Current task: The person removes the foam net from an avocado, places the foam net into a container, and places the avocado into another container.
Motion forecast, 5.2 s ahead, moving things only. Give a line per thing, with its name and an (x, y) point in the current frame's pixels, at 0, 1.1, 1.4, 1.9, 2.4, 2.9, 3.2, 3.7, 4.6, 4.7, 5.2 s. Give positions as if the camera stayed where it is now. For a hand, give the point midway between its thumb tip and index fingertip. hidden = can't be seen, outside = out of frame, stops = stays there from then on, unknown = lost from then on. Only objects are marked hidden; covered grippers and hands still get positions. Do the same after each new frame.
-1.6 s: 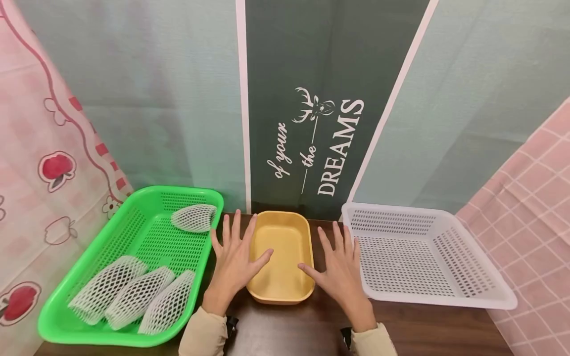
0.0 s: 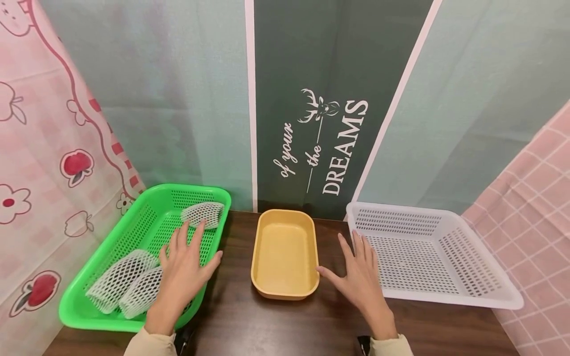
white foam net: (187, 287) (187, 287) (187, 287) (187, 287) (187, 287) (194, 289) (196, 282) (196, 284) (195, 276) (195, 273) (198, 266)
dark green avocado: (185, 289) (185, 289) (185, 289) (185, 289) (185, 289) (192, 291) (194, 285) (194, 287) (193, 279) (193, 276) (195, 270)
left hand: (215, 239) (207, 269) (205, 277) (198, 287) (194, 288) (198, 289) (198, 279) (191, 283) (196, 279) (198, 276) (200, 267)
right hand: (336, 254) (360, 258) stops

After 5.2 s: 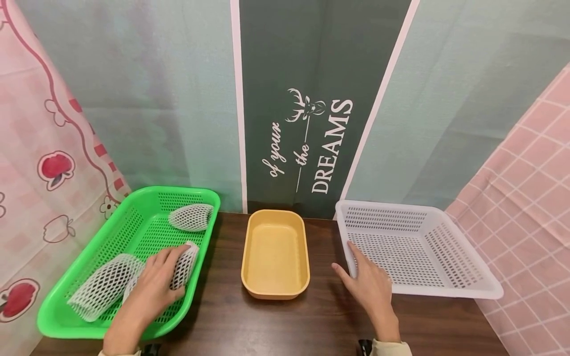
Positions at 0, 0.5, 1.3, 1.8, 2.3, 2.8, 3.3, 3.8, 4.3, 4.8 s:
white foam net: (183, 267) (191, 261) (219, 260) (230, 264) (241, 272) (257, 283) (274, 304) (284, 323) (287, 329) (287, 331)
dark green avocado: (180, 271) (187, 265) (215, 264) (226, 267) (237, 275) (253, 286) (269, 307) (279, 325) (281, 331) (282, 332)
left hand: (189, 269) (192, 263) (219, 266) (234, 271) (244, 276) (259, 288) (275, 308) (288, 329) (290, 337) (291, 338)
right hand: (349, 255) (349, 255) (350, 256) (351, 257) (343, 263) (335, 275) (328, 289) (324, 301) (318, 315) (316, 322)

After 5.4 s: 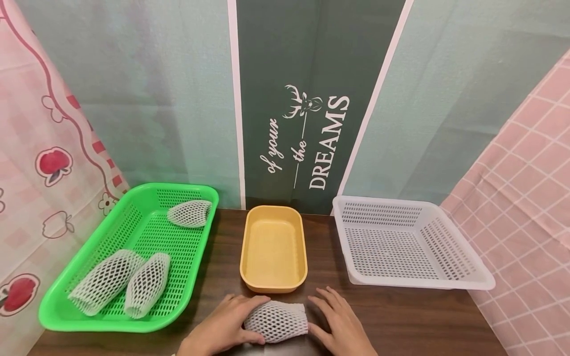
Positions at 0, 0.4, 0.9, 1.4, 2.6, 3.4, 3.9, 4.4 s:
dark green avocado: (273, 321) (272, 319) (273, 319) (275, 320) (282, 320) (284, 320) (288, 320) (294, 320)
left hand: (273, 324) (270, 322) (268, 322) (267, 324) (263, 333) (257, 328) (261, 330) (263, 330)
right hand: (314, 315) (312, 315) (309, 315) (308, 317) (297, 320) stops

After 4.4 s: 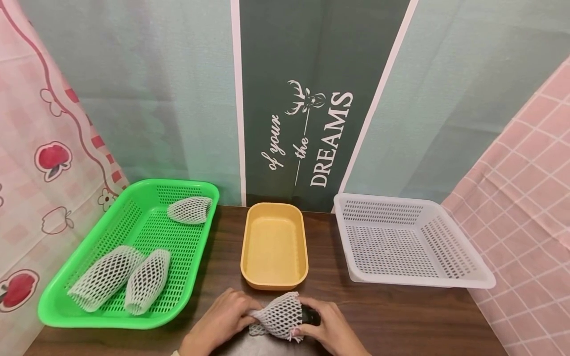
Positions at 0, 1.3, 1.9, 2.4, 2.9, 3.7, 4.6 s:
white foam net: (279, 316) (278, 296) (280, 281) (284, 266) (282, 268) (277, 268) (277, 268)
dark green avocado: (295, 317) (319, 298) (346, 272) (370, 254) (371, 251) (366, 253) (362, 257)
left hand: (264, 327) (256, 297) (256, 278) (261, 265) (262, 266) (261, 264) (264, 268)
right hand: (298, 321) (330, 305) (361, 281) (385, 262) (383, 258) (377, 257) (373, 258)

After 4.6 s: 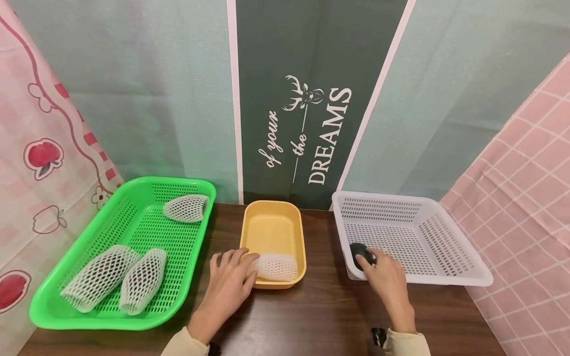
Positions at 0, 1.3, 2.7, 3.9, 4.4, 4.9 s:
avocado in white foam net: (142, 281) (142, 281) (142, 281) (151, 271) (155, 270) (158, 269)
left hand: (262, 267) (241, 263) (194, 254) (164, 268) (167, 267) (159, 270)
right hand: (371, 256) (363, 256) (355, 255) stops

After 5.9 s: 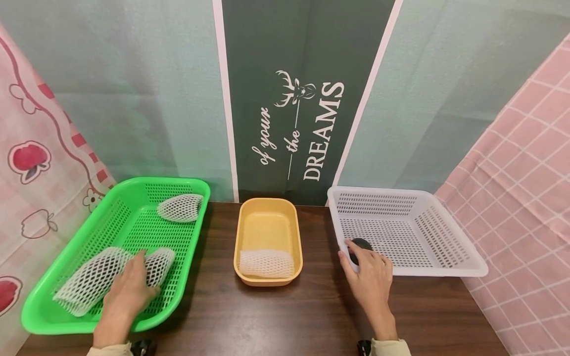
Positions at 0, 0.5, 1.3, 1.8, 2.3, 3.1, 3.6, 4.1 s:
avocado in white foam net: (156, 269) (158, 261) (168, 249) (180, 248) (207, 255) (246, 285) (259, 302) (267, 312)
left hand: (153, 271) (155, 266) (167, 254) (180, 251) (206, 258) (247, 290) (262, 307) (270, 314)
right hand: (351, 250) (350, 250) (350, 250) (350, 250) (350, 250) (350, 252) (350, 255) (340, 269)

